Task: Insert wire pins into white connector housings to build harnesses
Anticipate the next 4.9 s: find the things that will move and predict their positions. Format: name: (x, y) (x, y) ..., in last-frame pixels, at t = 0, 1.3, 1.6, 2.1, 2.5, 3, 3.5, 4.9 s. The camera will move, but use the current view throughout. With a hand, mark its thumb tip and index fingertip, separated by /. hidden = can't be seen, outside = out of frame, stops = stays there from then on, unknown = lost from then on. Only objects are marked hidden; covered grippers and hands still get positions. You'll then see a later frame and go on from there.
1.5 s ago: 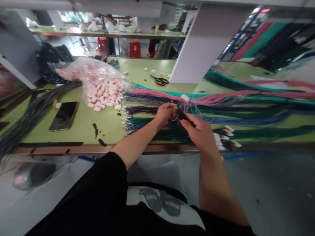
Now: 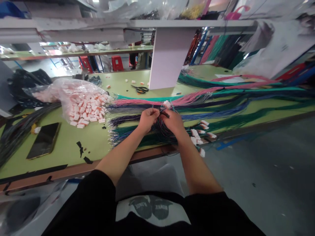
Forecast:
black tape roll: (163, 113) (156, 105) (151, 107) (153, 110) (155, 111) hidden hidden (72, 148)
wire harness with white connector: (163, 113) (163, 114) (166, 114) (161, 114) (158, 112) (162, 114) (170, 121) hidden
left hand: (159, 112)/(157, 113) (159, 109)/(155, 108) (163, 109)/(158, 111) (160, 113)/(160, 115) (156, 112)/(153, 118) (157, 113)/(159, 112) (167, 128)/(173, 127) (142, 181)/(150, 178)
right hand: (160, 115)/(157, 111) (158, 109)/(158, 108) (160, 107)/(161, 111) (158, 109)/(159, 109) (159, 117)/(155, 119) (158, 117)/(153, 116) (173, 121)/(169, 120) (96, 132)/(88, 126)

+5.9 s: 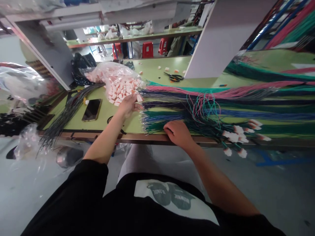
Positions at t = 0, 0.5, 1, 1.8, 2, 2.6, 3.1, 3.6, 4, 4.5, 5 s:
white connector housing: hidden (147, 108) (149, 111) (152, 113) (152, 114) (154, 117) (154, 115) (149, 122) (149, 121) (151, 123) (152, 117)
blue wire: hidden hidden hidden hidden hidden hidden hidden hidden (171, 116) (172, 113) (157, 113)
left hand: (136, 95)/(140, 95) (145, 105)/(152, 105) (148, 107)/(152, 108) (151, 116)/(155, 110) (152, 117)/(156, 110) (155, 121)/(157, 114) (156, 120)/(157, 113) (149, 125)/(154, 121) (150, 126)/(156, 119) (149, 128)/(156, 122) (152, 121)/(156, 115)
right hand: (165, 129)/(164, 131) (158, 128)/(157, 131) (157, 126)/(157, 130) (160, 117)/(159, 121) (159, 119)/(158, 122) (158, 121)/(157, 123) (159, 120)/(157, 122) (171, 118)/(168, 118) (174, 116)/(172, 117) (176, 114)/(173, 114) (158, 114)/(155, 115)

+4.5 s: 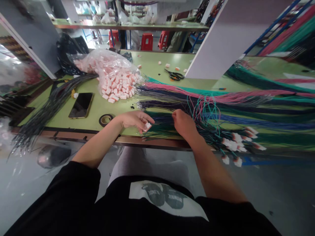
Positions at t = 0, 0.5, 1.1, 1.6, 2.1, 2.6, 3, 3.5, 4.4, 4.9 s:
white connector housing: (148, 125) (150, 119) (151, 117) (151, 117) (153, 119) (153, 118) (153, 121) (153, 119) (150, 126) (151, 118)
blue wire: (171, 115) (156, 115) (157, 120) (156, 120) (156, 121) (158, 121) (157, 122) (157, 121) hidden hidden
left hand: (146, 131)/(154, 124) (150, 123)/(155, 116) (151, 122)/(155, 115) (152, 122)/(154, 115) (155, 124)/(155, 116) (154, 122)/(156, 115) (155, 125)/(156, 117) (154, 123)/(155, 117) (150, 132)/(154, 126) (152, 122)/(154, 116)
right hand: (175, 115)/(171, 116) (158, 116)/(154, 116) (160, 121)/(158, 124) (159, 121)/(158, 124) (157, 122)/(156, 125) (160, 121)/(157, 124) (159, 121)/(157, 125) (159, 122)/(159, 126) (161, 113)/(159, 114) (158, 111)/(154, 108)

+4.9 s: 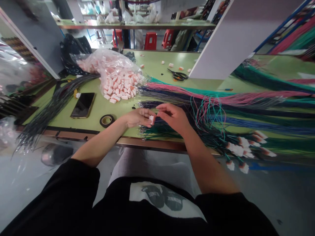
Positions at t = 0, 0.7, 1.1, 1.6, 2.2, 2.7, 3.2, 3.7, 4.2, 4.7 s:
white connector housing: (152, 119) (152, 119) (153, 119) (154, 123) (154, 127) (153, 126) (153, 121) (152, 116) stops
dark purple wire: (157, 113) (160, 121) (159, 122) (158, 124) hidden hidden hidden hidden hidden hidden
dark purple wire: hidden hidden hidden hidden hidden (165, 105) (154, 112) (159, 115) (158, 115) (155, 116)
left hand: (153, 124)/(155, 117) (153, 124)/(155, 116) (155, 125)/(156, 117) (156, 127)/(157, 119) (153, 133)/(157, 126) (153, 132)/(157, 125) (154, 127)/(156, 120) (153, 120)/(154, 112) stops
right hand: (159, 112)/(155, 110) (164, 122)/(162, 126) (163, 122)/(161, 126) (159, 125)/(158, 130) (164, 108)/(161, 109) (167, 107)/(163, 106) (155, 113)/(154, 114) (162, 115)/(163, 117) (161, 116)/(162, 118) (156, 118)/(157, 120)

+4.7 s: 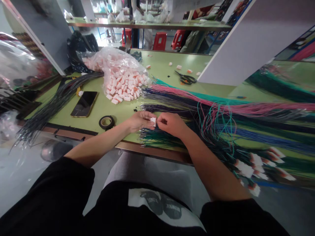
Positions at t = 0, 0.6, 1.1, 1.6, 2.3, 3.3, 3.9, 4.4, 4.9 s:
dark purple wire: hidden (171, 111) (157, 116) (161, 119) (160, 119) (159, 120) (158, 119) (157, 120) hidden
right hand: (158, 123)/(159, 125) (174, 113)/(170, 114) (157, 117)/(155, 116) (165, 118)/(163, 120) (164, 120)/(163, 122) (164, 120)/(163, 121) (160, 121)/(161, 123) (158, 121)/(158, 124) unknown

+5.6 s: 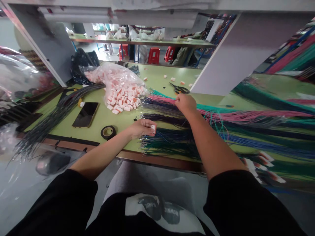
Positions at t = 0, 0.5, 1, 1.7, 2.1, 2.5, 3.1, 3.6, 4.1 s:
gray wire: (176, 100) (199, 99) (160, 124) (159, 127) (158, 128) (157, 128) hidden hidden hidden
right hand: (180, 100)/(177, 100) (196, 93)/(191, 93) (161, 123)/(160, 120) (163, 127)/(162, 129) (162, 127)/(162, 129) (158, 129)/(158, 131) (163, 119)/(163, 122) (185, 103)/(183, 105) unknown

